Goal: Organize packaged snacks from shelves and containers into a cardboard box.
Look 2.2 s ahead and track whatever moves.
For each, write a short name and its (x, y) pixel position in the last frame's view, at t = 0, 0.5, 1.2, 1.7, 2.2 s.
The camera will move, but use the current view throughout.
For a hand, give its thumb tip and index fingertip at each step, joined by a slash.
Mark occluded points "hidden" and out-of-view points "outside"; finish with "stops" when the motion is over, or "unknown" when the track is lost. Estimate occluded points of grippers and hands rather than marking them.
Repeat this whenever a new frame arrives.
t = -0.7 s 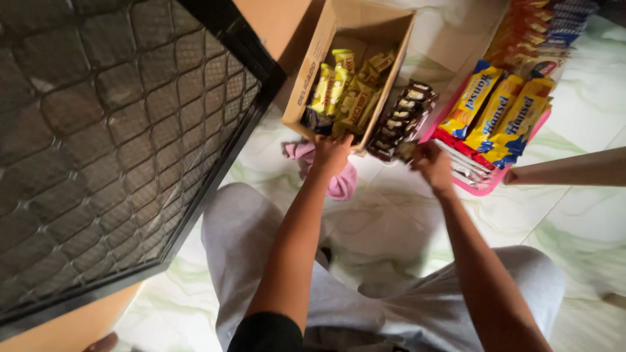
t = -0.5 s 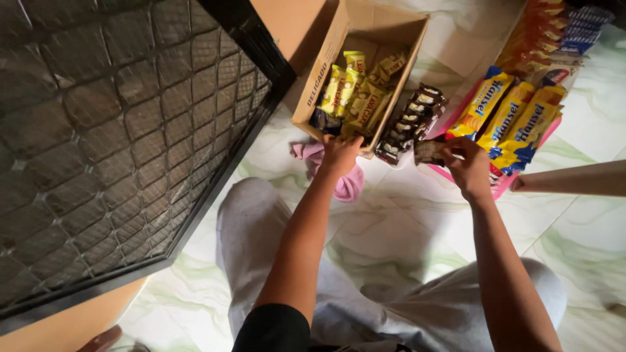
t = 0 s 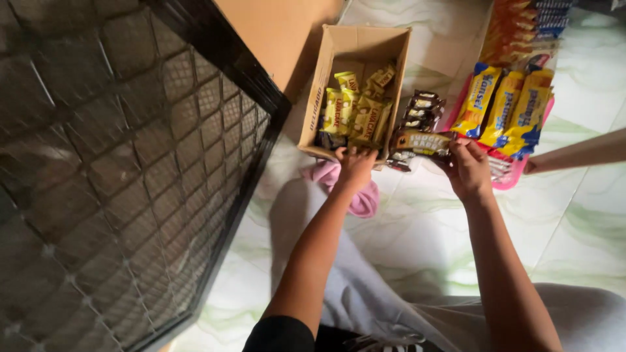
brown Fudgee Barr snack pack: (424, 144) (376, 150) (329, 170) (319, 167) (319, 167)
brown Fudgee Barr snack pack: (399, 163) (399, 163) (390, 172) (385, 176) (341, 119)
left hand: (367, 160)/(375, 152) (372, 186)/(377, 178) (339, 197)/(340, 181) (349, 198)/(353, 186) (350, 202)/(354, 186)
right hand: (456, 143)/(457, 146) (397, 152)/(407, 138) (399, 157)/(390, 146) (391, 198)/(393, 194) (379, 139)/(370, 135)

